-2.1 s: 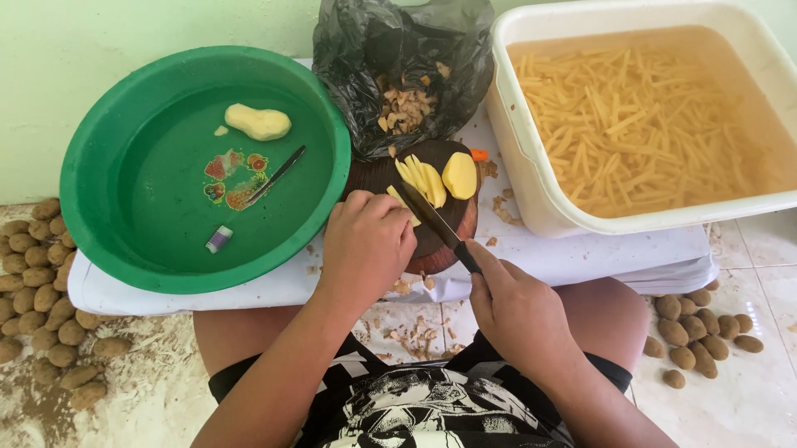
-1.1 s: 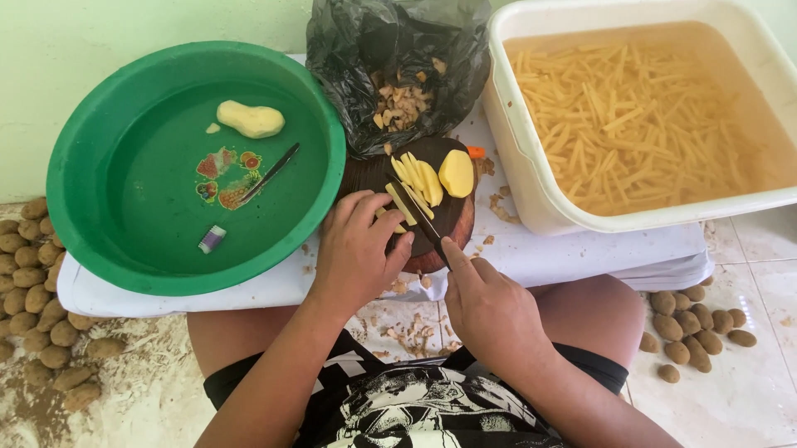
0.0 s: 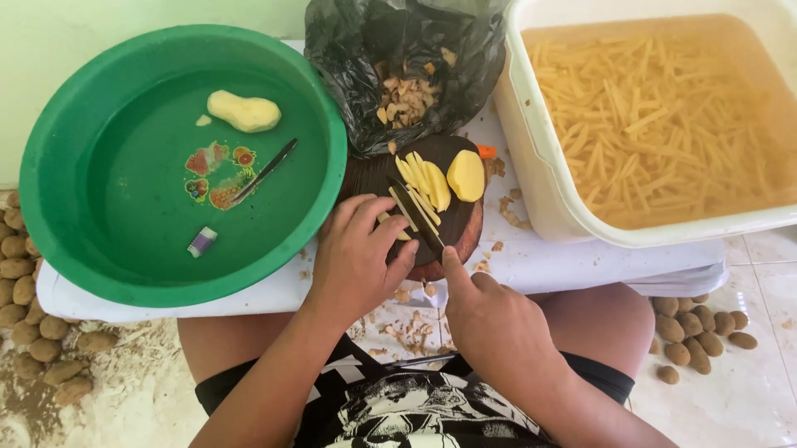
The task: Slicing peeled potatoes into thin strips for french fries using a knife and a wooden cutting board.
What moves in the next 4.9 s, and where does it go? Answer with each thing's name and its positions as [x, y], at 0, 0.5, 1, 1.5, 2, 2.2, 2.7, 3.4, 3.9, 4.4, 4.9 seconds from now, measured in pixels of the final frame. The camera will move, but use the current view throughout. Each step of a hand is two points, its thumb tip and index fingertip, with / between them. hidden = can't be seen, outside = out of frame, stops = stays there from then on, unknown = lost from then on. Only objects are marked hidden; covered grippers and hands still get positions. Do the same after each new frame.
black-handled kitchen knife: [431, 236] [455, 268] [447, 240] [454, 233] [444, 242] [437, 250] [436, 251] [420, 250] [424, 254] stops
bunch of thin potato strips: [416, 180] [416, 180] [420, 191] [420, 197] stops
left hand: [410, 246]/[406, 220] [410, 243]/[405, 219] [409, 248]/[406, 220] [411, 244]/[408, 202] [416, 251]/[405, 205] [429, 258]/[406, 191] [400, 248]/[387, 223] [395, 247]/[385, 221] [394, 250]/[390, 223] [391, 251]/[382, 229] [387, 255]/[380, 234]
right hand: [462, 300]/[458, 249] [496, 331]/[494, 287] [487, 306]/[468, 260] [495, 304]/[467, 259] [487, 306]/[468, 265] [480, 314]/[463, 271] [471, 309]/[468, 265] [456, 312]/[452, 268] stops

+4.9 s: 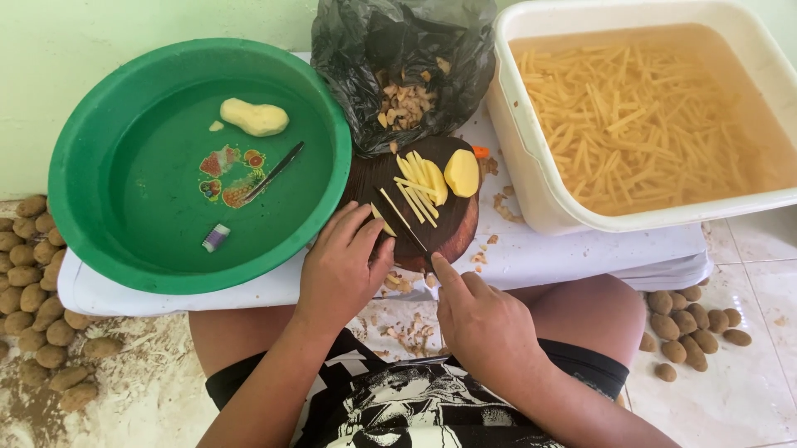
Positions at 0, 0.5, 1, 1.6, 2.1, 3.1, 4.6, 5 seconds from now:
black-handled kitchen knife: [415, 244] [415, 243] [417, 245] [414, 249] [408, 247] [420, 248] [428, 245] [436, 234]
left hand: [385, 243]/[378, 222] [384, 241]/[381, 219] [388, 244]/[380, 222] [391, 247]/[380, 226] [389, 247]/[384, 229] [384, 248]/[379, 229] [386, 241]/[393, 225] [387, 247]/[389, 235]
right hand: [449, 294]/[444, 255] [449, 293]/[445, 255] [446, 299]/[443, 258] [444, 306]/[437, 262] [438, 314]/[433, 264] [453, 301]/[448, 261] [477, 306]/[444, 267] [490, 299]/[457, 255]

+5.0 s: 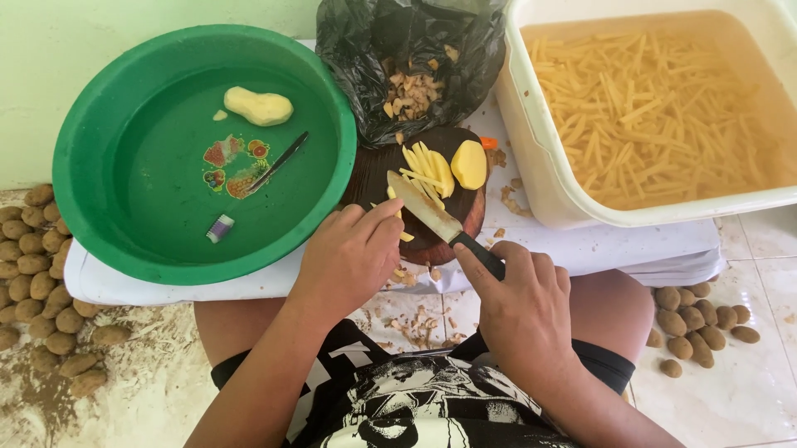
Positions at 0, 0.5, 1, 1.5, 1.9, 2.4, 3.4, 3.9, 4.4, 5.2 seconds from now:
black-handled kitchen knife: [442, 225] [463, 221] [442, 230] [434, 224] [433, 220] [437, 218] [469, 222] [465, 225] [541, 217] [528, 226]
small peeled potato piece: [395, 219] [406, 204] [399, 207] [399, 205] [399, 203] [399, 199] [395, 207] hidden hidden hidden
bunch of thin potato strips: [422, 173] [422, 173] [422, 173] [422, 173] [422, 173] [422, 173] [422, 173] [421, 178] [432, 203] [425, 200]
left hand: [392, 238]/[394, 227] [402, 216]/[408, 206] [403, 232]/[403, 204] [397, 234]/[402, 205] [397, 235]/[402, 205] [400, 233]/[405, 199] [401, 247]/[394, 219] [413, 211]/[434, 179] [438, 166]/[440, 169] [437, 160]/[433, 162]
right hand: [496, 292]/[463, 247] [494, 280]/[485, 233] [477, 283]/[469, 242] [472, 273]/[461, 235] [473, 270]/[459, 231] [473, 271]/[463, 230] [514, 283]/[507, 246] [513, 291]/[497, 257] [575, 286]/[574, 253] [560, 289]/[562, 259]

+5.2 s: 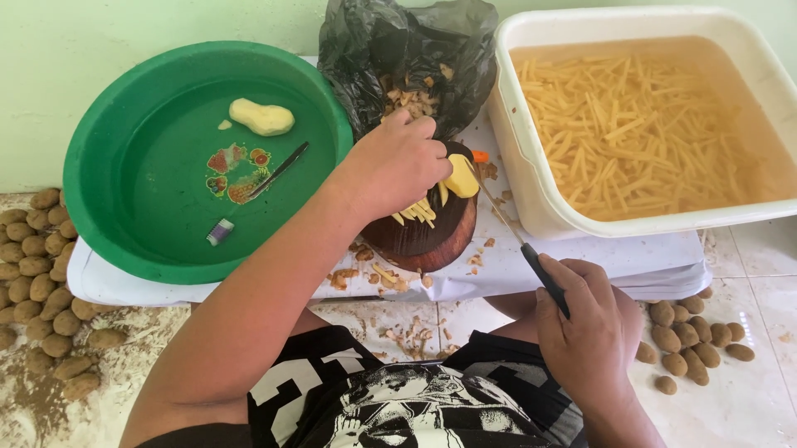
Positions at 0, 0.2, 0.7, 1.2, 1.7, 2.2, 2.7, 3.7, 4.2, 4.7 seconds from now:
black-handled kitchen knife: [514, 234] [513, 233] [494, 237] [446, 247] [421, 230] [436, 233] [426, 238] [415, 236] [415, 240] [420, 241]
thick peeled potato slab: hidden hidden hidden [408, 125] [384, 215] [405, 220] [392, 213] stops
bunch of thin potato strips: [417, 209] [417, 209] [417, 209] [404, 191] [418, 189] [425, 189] [421, 183] stops
left hand: [429, 170]/[426, 172] [419, 177]/[423, 178] [408, 178]/[408, 181] [382, 125]/[388, 113] [362, 210]/[371, 201] [388, 208]/[394, 216] [399, 238]/[387, 207] stops
right hand: [546, 294]/[547, 265] [541, 297]/[543, 262] [527, 303]/[527, 266] [481, 310]/[480, 270] [430, 277]/[428, 236] [459, 272]/[449, 233] [456, 291]/[451, 253] [444, 300]/[438, 255] [441, 310]/[432, 260] [447, 307]/[440, 261]

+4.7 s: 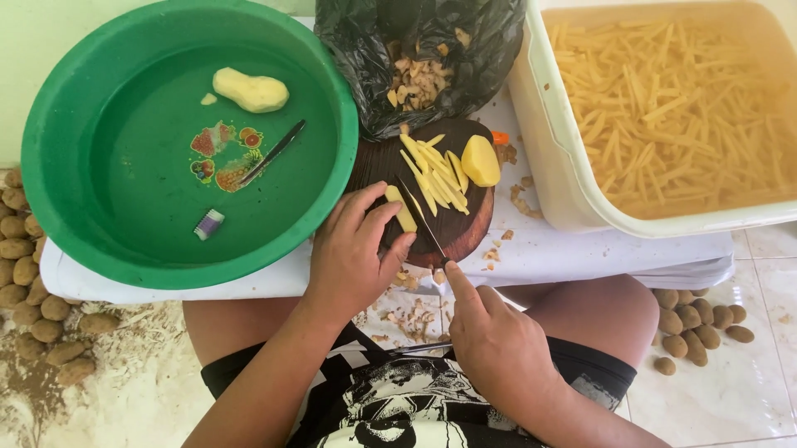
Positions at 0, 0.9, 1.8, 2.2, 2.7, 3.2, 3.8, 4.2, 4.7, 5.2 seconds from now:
black-handled kitchen knife: [435, 240] [425, 240] [436, 236] [425, 242] [420, 244] [415, 247] [426, 246] [419, 245] [415, 247] [422, 244]
thick peeled potato slab: [401, 209] [402, 214] [402, 213] [397, 217] stops
left hand: [409, 236]/[395, 205] [407, 238]/[395, 209] [408, 240]/[403, 206] [398, 244]/[391, 211] [398, 246]/[390, 211] [394, 246]/[388, 212] [398, 248]/[388, 216] [398, 249]/[387, 214] [396, 244]/[384, 212] [397, 240]/[381, 211]
right hand: [462, 312]/[457, 264] [455, 308]/[451, 262] [463, 305]/[461, 254] [458, 310]/[454, 260] [450, 313]/[442, 262] [447, 322]/[435, 265] [459, 309]/[450, 262] [459, 309]/[445, 262] [456, 322]/[440, 262] [475, 315]/[448, 263]

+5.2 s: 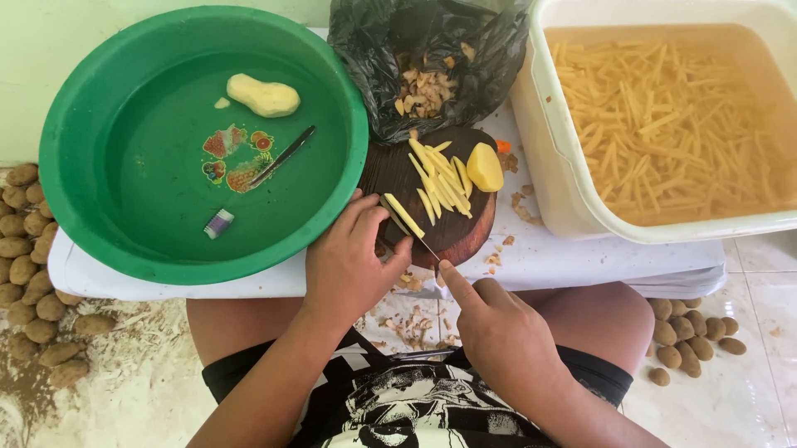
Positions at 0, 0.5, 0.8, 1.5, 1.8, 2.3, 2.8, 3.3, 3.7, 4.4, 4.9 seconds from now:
black-handled kitchen knife: [425, 245] [428, 250] [443, 246] [455, 239] [448, 241] [443, 237] [445, 236] [439, 232] [438, 230] [473, 244] [465, 247]
left hand: [400, 241]/[384, 212] [404, 245]/[410, 205] [407, 242]/[394, 192] [410, 242]/[406, 208] [412, 246]/[410, 210] [412, 247]/[409, 210] [409, 248]/[407, 209] [409, 248]/[408, 209] [410, 246]/[409, 205] [411, 244]/[416, 193] [412, 242]/[412, 196]
right hand: [476, 316]/[450, 264] [472, 319]/[443, 265] [482, 315]/[472, 265] [497, 308]/[485, 258] [489, 309]/[480, 258] [473, 296]/[468, 249] [474, 294]/[470, 247] [467, 288]/[463, 242] [467, 294]/[458, 242] [508, 317]/[512, 264] [495, 316]/[497, 266]

